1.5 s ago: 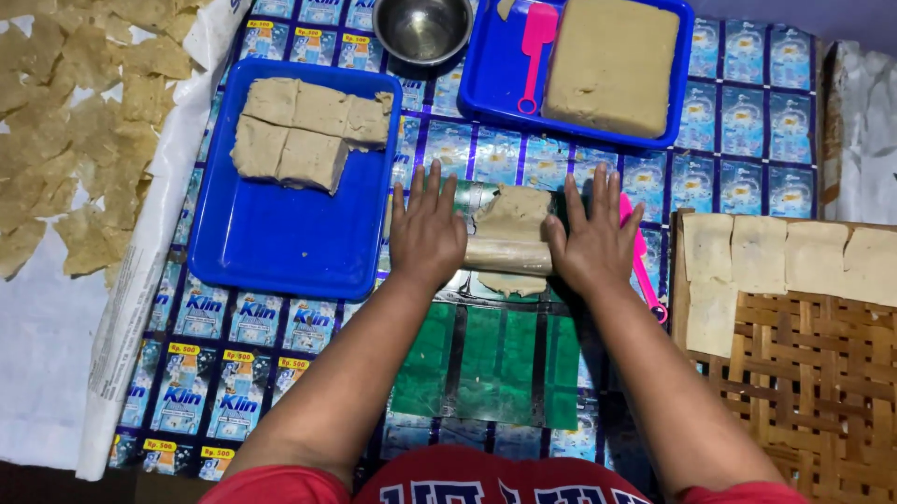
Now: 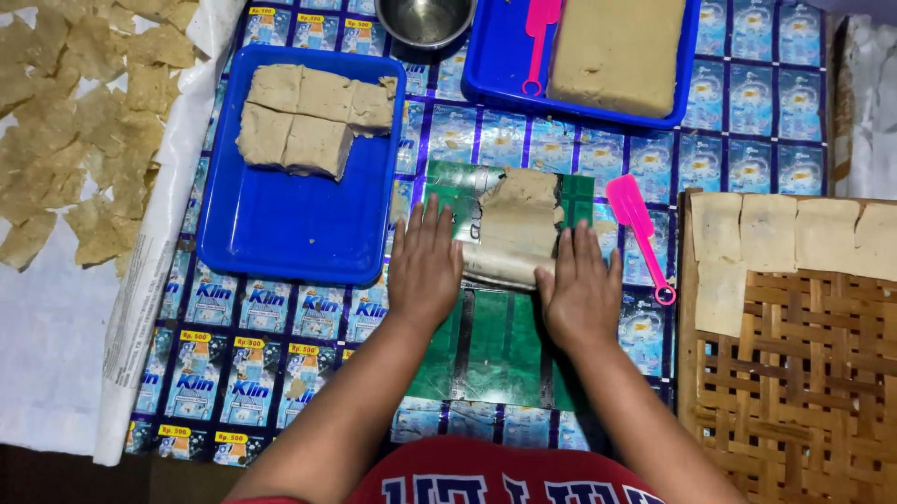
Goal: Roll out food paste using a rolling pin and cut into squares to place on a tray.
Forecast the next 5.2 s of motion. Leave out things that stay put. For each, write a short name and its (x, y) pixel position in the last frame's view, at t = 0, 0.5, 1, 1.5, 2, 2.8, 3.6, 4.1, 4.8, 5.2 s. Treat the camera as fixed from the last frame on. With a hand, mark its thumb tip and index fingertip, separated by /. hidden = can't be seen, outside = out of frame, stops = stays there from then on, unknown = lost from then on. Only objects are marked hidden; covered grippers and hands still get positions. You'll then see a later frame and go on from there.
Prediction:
wooden rolling pin: (502, 266) (507, 255) (557, 291) (526, 256) (496, 269) (505, 317) (503, 317) (501, 318) (491, 303) (498, 273)
left hand: (458, 243)/(447, 209) (476, 222)/(460, 193) (580, 233)/(581, 186) (489, 202)/(489, 158) (460, 252)/(447, 212) (451, 315)/(461, 285) (451, 317)/(457, 288) (452, 321)/(458, 291) (459, 308)/(463, 277) (469, 299)/(461, 257)
right hand: (538, 271)/(566, 231) (524, 288)/(542, 234) (585, 327)/(613, 287) (554, 289)/(565, 252) (514, 283)/(542, 237) (592, 241)/(591, 229) (596, 229)/(601, 224) (488, 258)/(487, 258) (510, 253)/(515, 255) (518, 277)/(538, 235)

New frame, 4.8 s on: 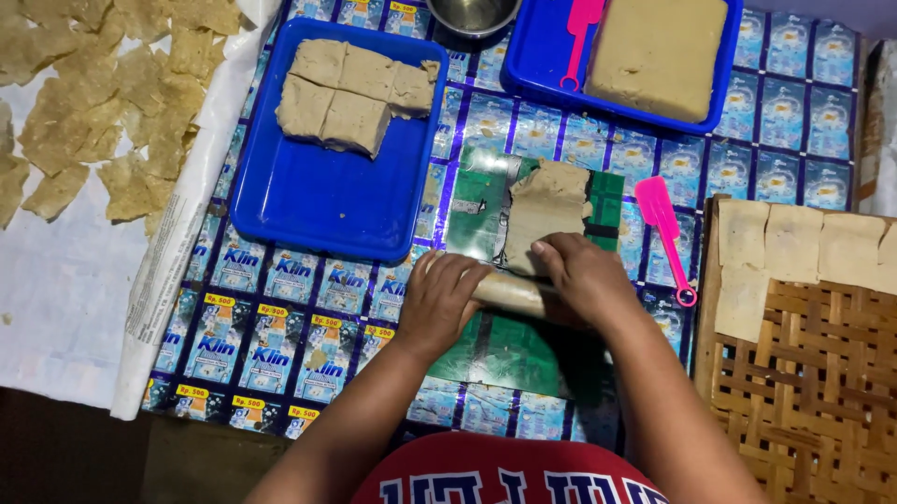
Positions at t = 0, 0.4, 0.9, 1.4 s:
wooden rolling pin: (516, 295) (526, 265) (526, 233) (527, 281)
left hand: (482, 297)/(490, 267) (494, 289)/(491, 246) (502, 208)/(494, 174) (487, 298)/(480, 255)
right hand: (541, 246)/(543, 248) (544, 271)/(568, 230) (553, 205)/(582, 166) (553, 309)/(589, 265)

